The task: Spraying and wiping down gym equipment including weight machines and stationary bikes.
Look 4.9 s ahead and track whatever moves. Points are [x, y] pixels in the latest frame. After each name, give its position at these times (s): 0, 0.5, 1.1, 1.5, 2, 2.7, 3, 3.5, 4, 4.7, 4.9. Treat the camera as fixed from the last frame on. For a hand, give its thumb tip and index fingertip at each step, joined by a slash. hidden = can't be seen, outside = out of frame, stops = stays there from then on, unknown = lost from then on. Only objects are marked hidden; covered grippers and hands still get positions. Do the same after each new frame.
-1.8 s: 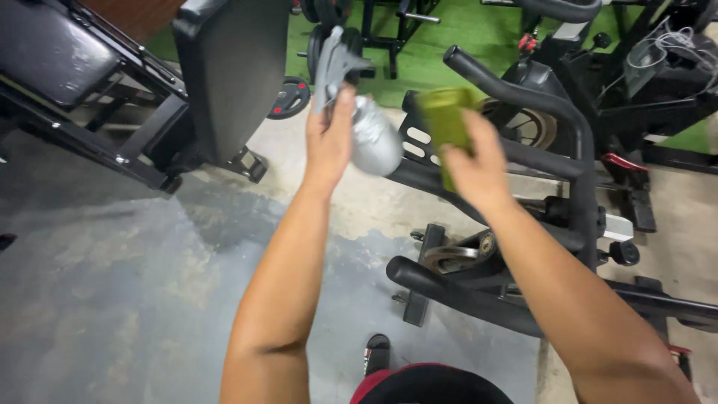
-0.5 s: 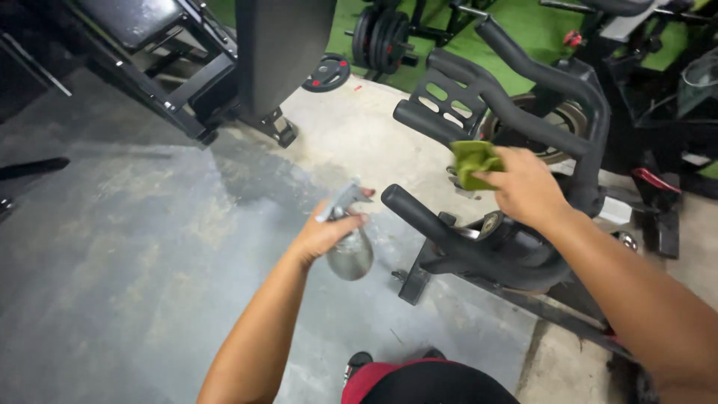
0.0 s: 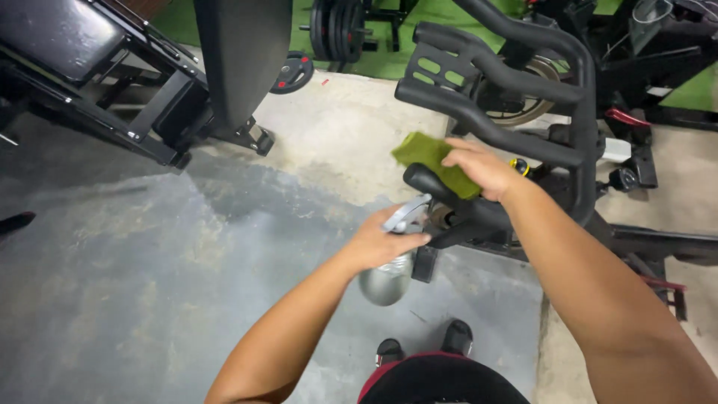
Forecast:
silver spray bottle: [390, 260] [401, 245] [384, 245] [376, 247] [380, 250] [421, 271] [437, 274] [458, 281] [503, 310] [501, 305] [519, 304]
olive green cloth: [432, 159] [427, 152] [420, 190] [463, 220] [395, 169] [546, 199] [486, 201] [469, 177] [550, 244] [545, 241] [608, 217]
left hand: [425, 239]/[423, 220] [420, 219]/[415, 205] [396, 223]/[396, 204] [386, 225]/[390, 206] [389, 228]/[394, 208] [440, 253]/[447, 233] [456, 257]/[463, 238] [469, 259]/[466, 239] [505, 281]/[497, 259] [507, 275]/[493, 253] [535, 273]/[524, 252]
right hand: [448, 161]/[437, 145] [437, 184]/[433, 154] [432, 217]/[424, 198] [480, 242]/[477, 240] [410, 173]/[409, 160] [522, 233]/[534, 200] [492, 238]/[488, 204] [494, 211]/[486, 177] [575, 260]/[570, 255] [583, 255]/[576, 253] [621, 237]/[612, 227]

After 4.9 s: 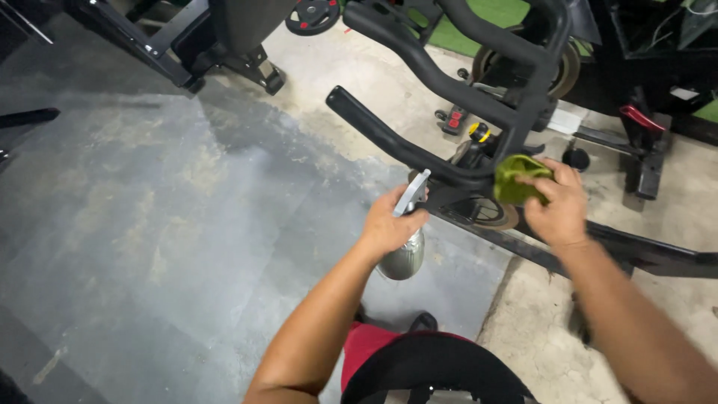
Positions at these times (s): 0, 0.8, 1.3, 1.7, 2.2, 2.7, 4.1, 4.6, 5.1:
silver spray bottle: [404, 238] [430, 207] [396, 185] [361, 172] [391, 138] [429, 145] [425, 141] [410, 159] [426, 161]
olive green cloth: [518, 180] [512, 110] [498, 114] [454, 152] outside [472, 114] [428, 49] [407, 60] [499, 123]
left hand: [424, 212]/[423, 193] [460, 179]/[470, 161] [432, 169]/[444, 160] [394, 143]/[400, 134] [402, 96]/[400, 75] [436, 96]/[434, 83] [441, 93]/[433, 103] [417, 113]/[409, 122] [446, 117]/[437, 125]
right hand: [525, 201]/[519, 190] [520, 151]/[516, 118] [506, 146]/[501, 118] [451, 161]/[447, 157] [434, 37]/outside [501, 110]/[481, 113] [458, 80]/[436, 55] [435, 77]/[413, 59] [527, 113]/[505, 116]

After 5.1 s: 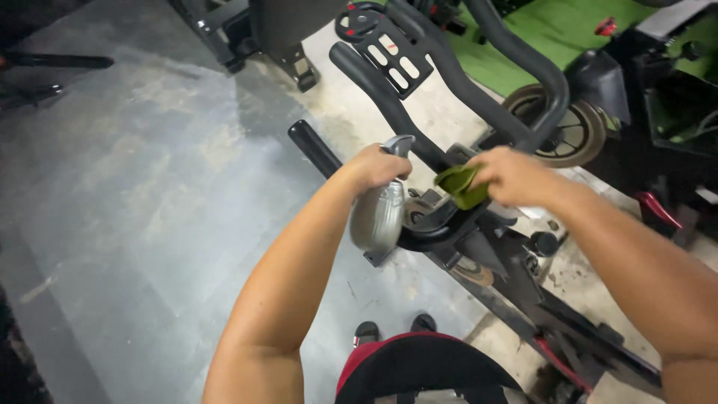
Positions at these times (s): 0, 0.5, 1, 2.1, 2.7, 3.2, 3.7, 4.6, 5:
silver spray bottle: [379, 205] [387, 205] [371, 200] [430, 230] [436, 205] [428, 204] [443, 201] [457, 183] [462, 182]
olive green cloth: [462, 185] [438, 141] [409, 117] [537, 170] [537, 146] [442, 116] [465, 154] [527, 128] [515, 136]
left hand: [406, 168]/[399, 173] [421, 175]/[412, 180] [397, 168]/[395, 172] [468, 208]/[461, 211] [471, 170]/[469, 173] [453, 167]/[445, 170] [468, 161]/[457, 166] [488, 141]/[479, 146] [498, 145]/[487, 153]
right hand: [491, 183]/[470, 180] [458, 182]/[440, 149] [423, 166]/[405, 135] [523, 192]/[548, 166] [541, 172]/[541, 144] [465, 146]/[454, 128] [471, 155]/[473, 155] [556, 141]/[528, 137] [540, 147]/[534, 142]

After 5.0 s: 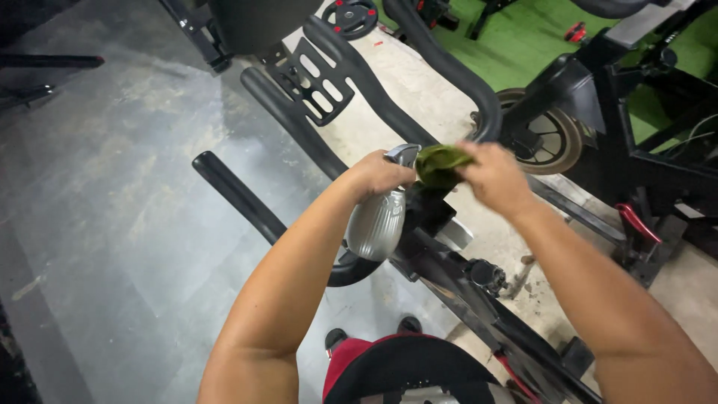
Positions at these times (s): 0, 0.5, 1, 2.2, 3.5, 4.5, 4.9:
silver spray bottle: [378, 214] [391, 214] [366, 227] [421, 154] [417, 192] [378, 265] [375, 344]
olive green cloth: [441, 165] [470, 144] [436, 181] [453, 98] [497, 105] [463, 212] [450, 238]
left hand: [412, 178]/[406, 184] [423, 189]/[420, 193] [405, 199]/[399, 203] [437, 108]/[435, 118] [446, 151]/[443, 160] [409, 233]/[417, 229] [410, 329]/[419, 299]
right hand: [466, 177]/[459, 172] [467, 189]/[462, 156] [439, 218]/[438, 185] [473, 108]/[466, 107] [504, 134]/[504, 102] [460, 248]/[461, 218] [447, 273]/[453, 241]

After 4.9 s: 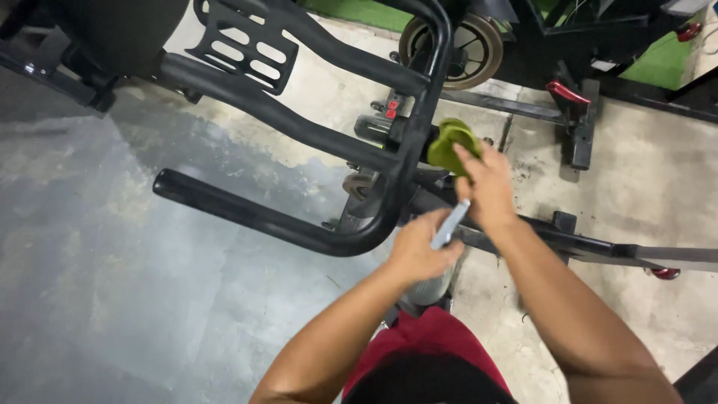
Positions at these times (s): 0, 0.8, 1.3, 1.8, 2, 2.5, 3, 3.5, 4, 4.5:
silver spray bottle: [432, 273] [389, 267] [411, 251] [419, 240] [417, 242] [428, 241] [439, 254] [437, 268] [407, 267] [402, 259]
olive green cloth: [452, 147] [434, 171] [425, 183] [423, 180] [455, 183] [453, 171] [484, 167] [456, 202] [453, 184] [433, 237]
left hand: [459, 242]/[454, 213] [392, 238]/[386, 224] [413, 229]/[407, 223] [422, 218]/[413, 203] [420, 218]/[412, 201] [432, 219]/[430, 207] [442, 232]/[440, 216] [439, 244]/[434, 229] [414, 245]/[414, 229] [413, 240]/[417, 227]
right hand: [462, 182]/[457, 148] [411, 214]/[401, 204] [431, 206]/[426, 187] [431, 203]/[428, 188] [448, 212]/[452, 184] [449, 193]/[455, 165] [497, 199]/[495, 165] [453, 225]/[457, 202] [438, 191]/[453, 174] [437, 242]/[442, 225]

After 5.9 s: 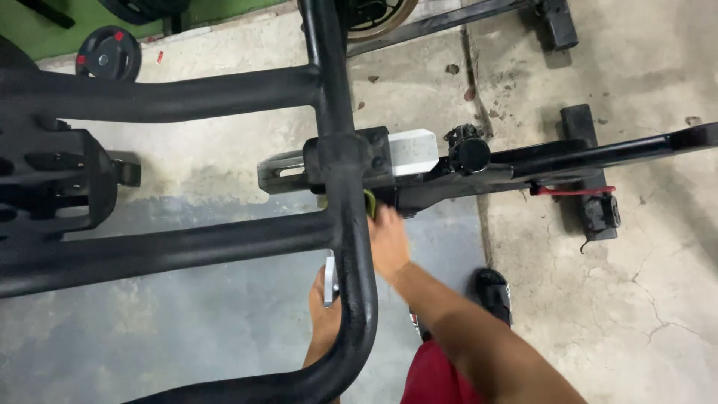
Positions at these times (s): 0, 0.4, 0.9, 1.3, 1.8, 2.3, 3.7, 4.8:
silver spray bottle: [331, 283] [412, 298] [477, 252] [496, 245] [512, 230] [492, 211] [507, 178] [530, 217]
olive green cloth: [368, 204] [469, 226] [495, 164] [480, 169] [487, 157] [454, 159] [355, 150] [408, 133]
left hand: [355, 280]/[349, 263] [413, 273]/[413, 251] [476, 229]/[473, 207] [495, 220]/[488, 203] [508, 209]/[499, 190] [492, 195]/[485, 176] [497, 174]/[475, 173] [518, 205]/[491, 190]
right hand: [361, 236]/[357, 219] [465, 237]/[468, 215] [493, 189]/[494, 158] [487, 196]/[480, 166] [503, 162]/[488, 154] [482, 168]/[464, 162] [383, 157]/[361, 156] [441, 142]/[406, 144]

